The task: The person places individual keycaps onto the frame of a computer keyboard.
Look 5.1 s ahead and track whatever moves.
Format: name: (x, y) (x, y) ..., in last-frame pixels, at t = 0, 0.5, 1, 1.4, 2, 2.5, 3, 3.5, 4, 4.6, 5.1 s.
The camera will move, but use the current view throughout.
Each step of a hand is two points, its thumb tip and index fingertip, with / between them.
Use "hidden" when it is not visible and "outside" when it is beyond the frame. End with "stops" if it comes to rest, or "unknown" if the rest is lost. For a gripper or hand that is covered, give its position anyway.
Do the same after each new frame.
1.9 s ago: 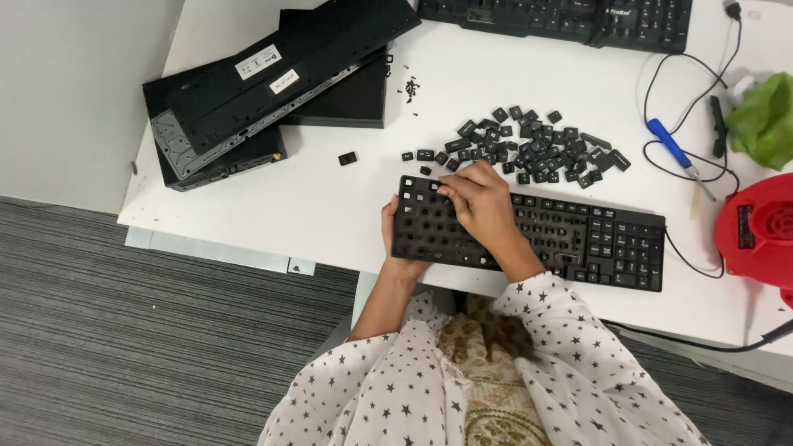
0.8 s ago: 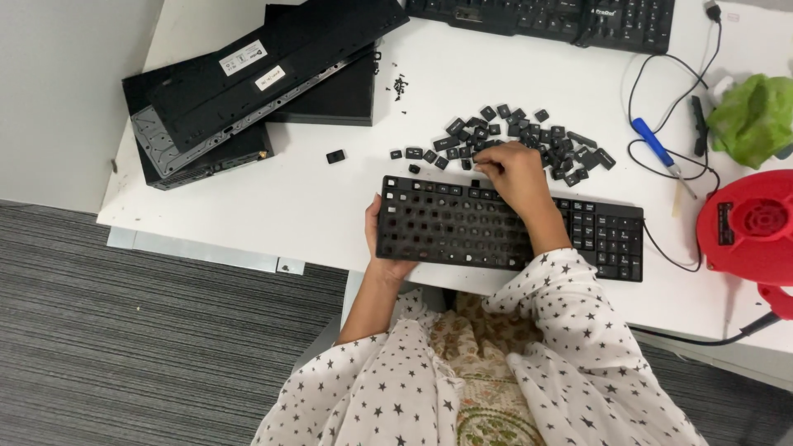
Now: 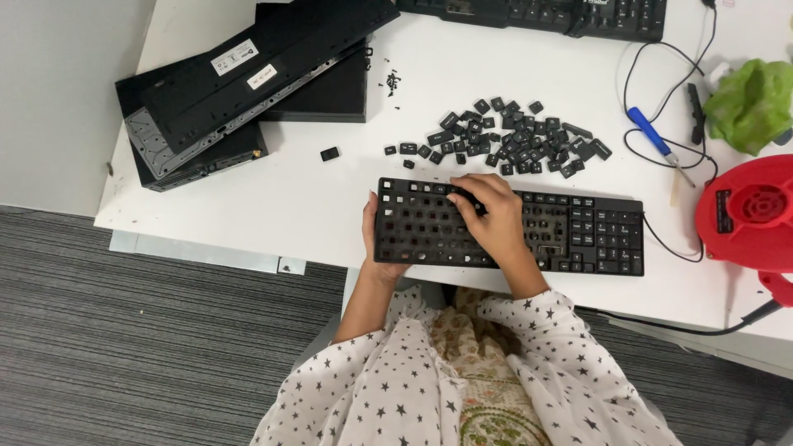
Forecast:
black keyboard frame with missing keys: (509, 227) (511, 227) (512, 227) (513, 227) (514, 230) (507, 226) (509, 234) (525, 236) (529, 233) (530, 229) (535, 227)
left hand: (371, 194)/(417, 190) (367, 195)/(421, 191) (370, 194)/(418, 192) (370, 194)/(417, 193) (374, 194)/(422, 190) (363, 194)/(415, 185) (374, 194)/(425, 191) (444, 188)/(444, 196) (456, 194)/(461, 198) (472, 186)/(457, 189) (471, 181)/(460, 190)
right hand: (450, 195)/(455, 181) (449, 196)/(452, 182) (433, 186)/(442, 182) (434, 187)/(443, 180) (454, 172)/(452, 172) (503, 175)/(508, 162) (517, 219)/(535, 184) (491, 271)/(511, 204) (493, 265)/(513, 203) (491, 259)/(514, 201) (461, 200)/(477, 186)

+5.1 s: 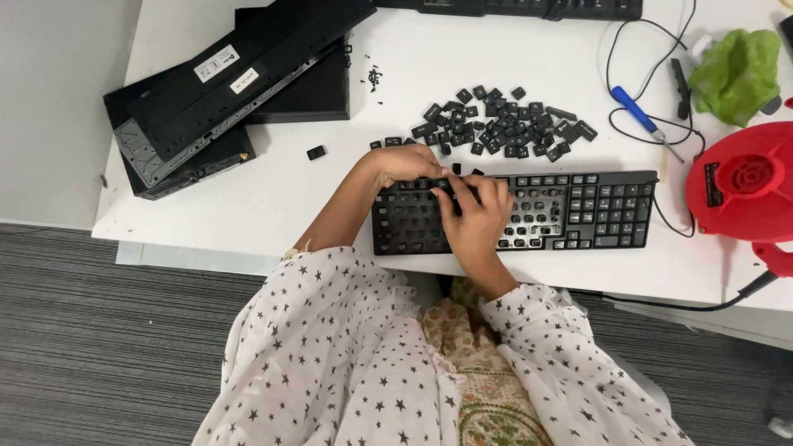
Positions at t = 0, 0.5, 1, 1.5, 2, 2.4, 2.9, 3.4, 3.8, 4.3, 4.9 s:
left hand: (449, 172)/(440, 181) (446, 171)/(441, 183) (430, 175)/(438, 181) (436, 180)/(442, 186) (430, 192)/(442, 179) (429, 191)/(442, 181) (428, 189)/(440, 180) (429, 188)/(439, 180) (428, 189)/(438, 183) (428, 187)/(438, 181) (427, 182)/(437, 180)
right hand: (436, 190)/(450, 174) (436, 188)/(445, 177) (439, 187)/(441, 171) (441, 190)/(453, 180) (437, 187)/(444, 171) (440, 187)/(443, 170) (446, 192)/(441, 171) (457, 189)/(451, 174) (457, 184)/(454, 178) (441, 191)/(437, 172) (433, 189)/(437, 178)

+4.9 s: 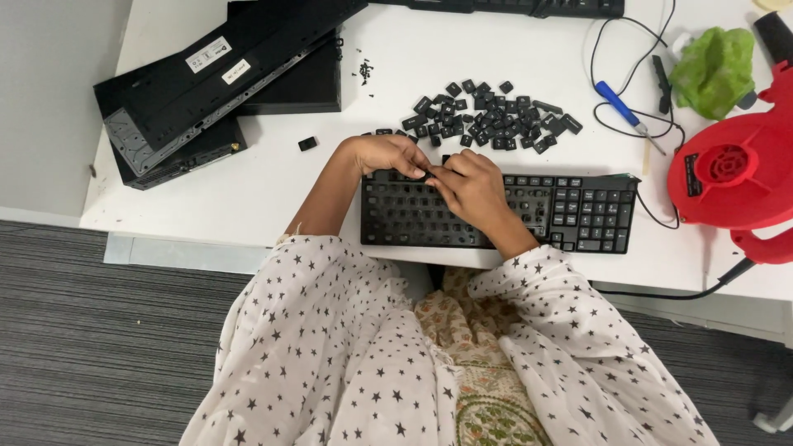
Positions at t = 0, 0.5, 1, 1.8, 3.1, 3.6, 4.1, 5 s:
black keyboard frame with missing keys: (498, 211) (493, 215) (490, 215) (489, 216) (490, 216) (487, 219) (479, 220) (479, 220)
left hand: (421, 177)/(431, 176) (419, 180)/(429, 175) (417, 179)/(426, 172) (420, 183)/(435, 172) (455, 174)/(441, 173) (446, 188)/(440, 184) (416, 165)/(412, 162) (432, 161)/(435, 159)
right hand: (428, 183)/(432, 172) (427, 181)/(436, 172) (439, 173)/(434, 167) (486, 160)/(487, 149) (448, 196)/(455, 176) (477, 160)/(479, 153) (459, 164)/(462, 152) (485, 153)/(483, 144)

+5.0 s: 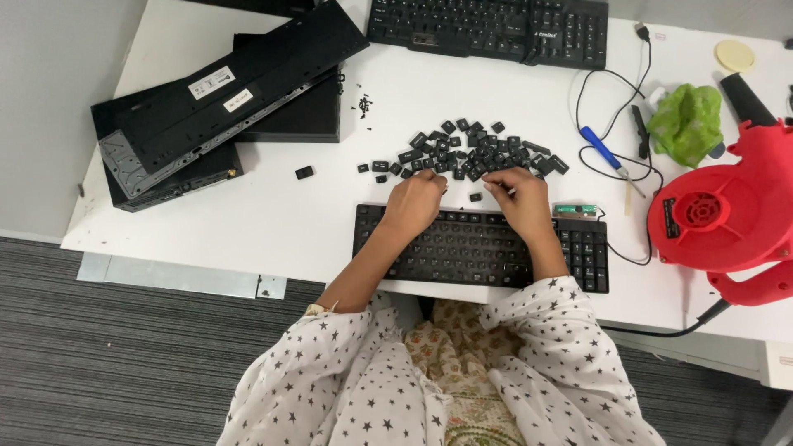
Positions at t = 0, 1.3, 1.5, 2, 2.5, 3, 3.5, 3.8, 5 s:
small black keycap: (442, 190) (426, 179) stops
left hand: (436, 190)/(439, 188) (407, 233)/(412, 224) (417, 288)/(421, 280) (445, 262)/(397, 211) (447, 256)/(403, 209) (448, 253)/(403, 211) (447, 252)/(403, 211) (448, 252)/(404, 211) (456, 237)/(416, 206)
right hand: (488, 185)/(486, 176) (439, 233)/(442, 200) (436, 224)/(440, 202) (431, 212)/(437, 201) (433, 179)/(443, 197) (467, 155)/(460, 168) (486, 188)/(485, 177) (479, 177)/(479, 166) (425, 183)/(453, 210)

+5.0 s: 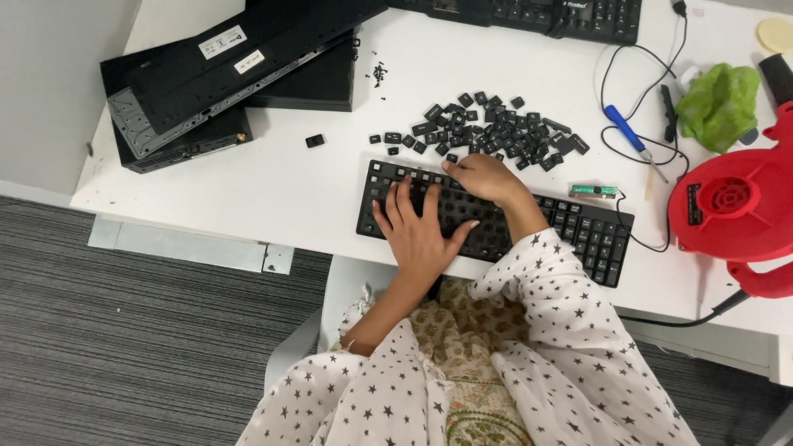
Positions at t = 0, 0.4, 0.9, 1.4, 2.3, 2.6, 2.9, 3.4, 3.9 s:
left hand: (474, 221)/(434, 187) (475, 220)/(436, 188) (469, 214)/(434, 182) (458, 194)/(451, 179) (442, 187)/(443, 179) (453, 197)/(446, 182) (462, 193)/(444, 181) (462, 194)/(441, 181) (429, 186)/(429, 171)
right hand: (443, 164)/(470, 193) (442, 163)/(471, 193) (465, 161)/(460, 180) (461, 158)/(460, 178) (455, 161)/(454, 181) (454, 158)/(450, 179) (454, 157)/(450, 173) (453, 157)/(452, 180) (451, 185)/(446, 178)

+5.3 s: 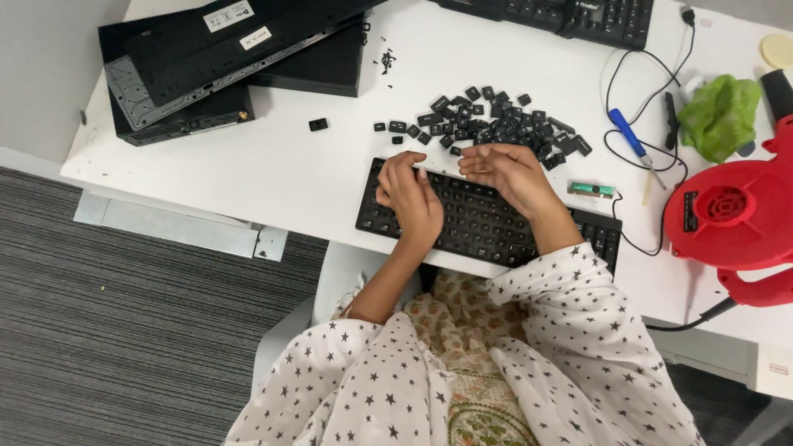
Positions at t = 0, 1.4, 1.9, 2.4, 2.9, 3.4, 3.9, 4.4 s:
blue-handled screwdriver: (636, 144) (636, 144) (636, 144) (636, 144) (633, 138) (723, 140) (522, 192) (506, 197)
left hand: (422, 174)/(422, 157) (316, 188)/(386, 177) (431, 144)/(430, 156) (448, 175)/(446, 178) stops
right hand: (485, 149)/(467, 154) (463, 258)/(475, 164) (464, 262)/(471, 172) (464, 264)/(470, 173) (635, 149)/(644, 135) (693, 131)/(733, 121) (499, 188)/(513, 186) (487, 190)/(504, 189)

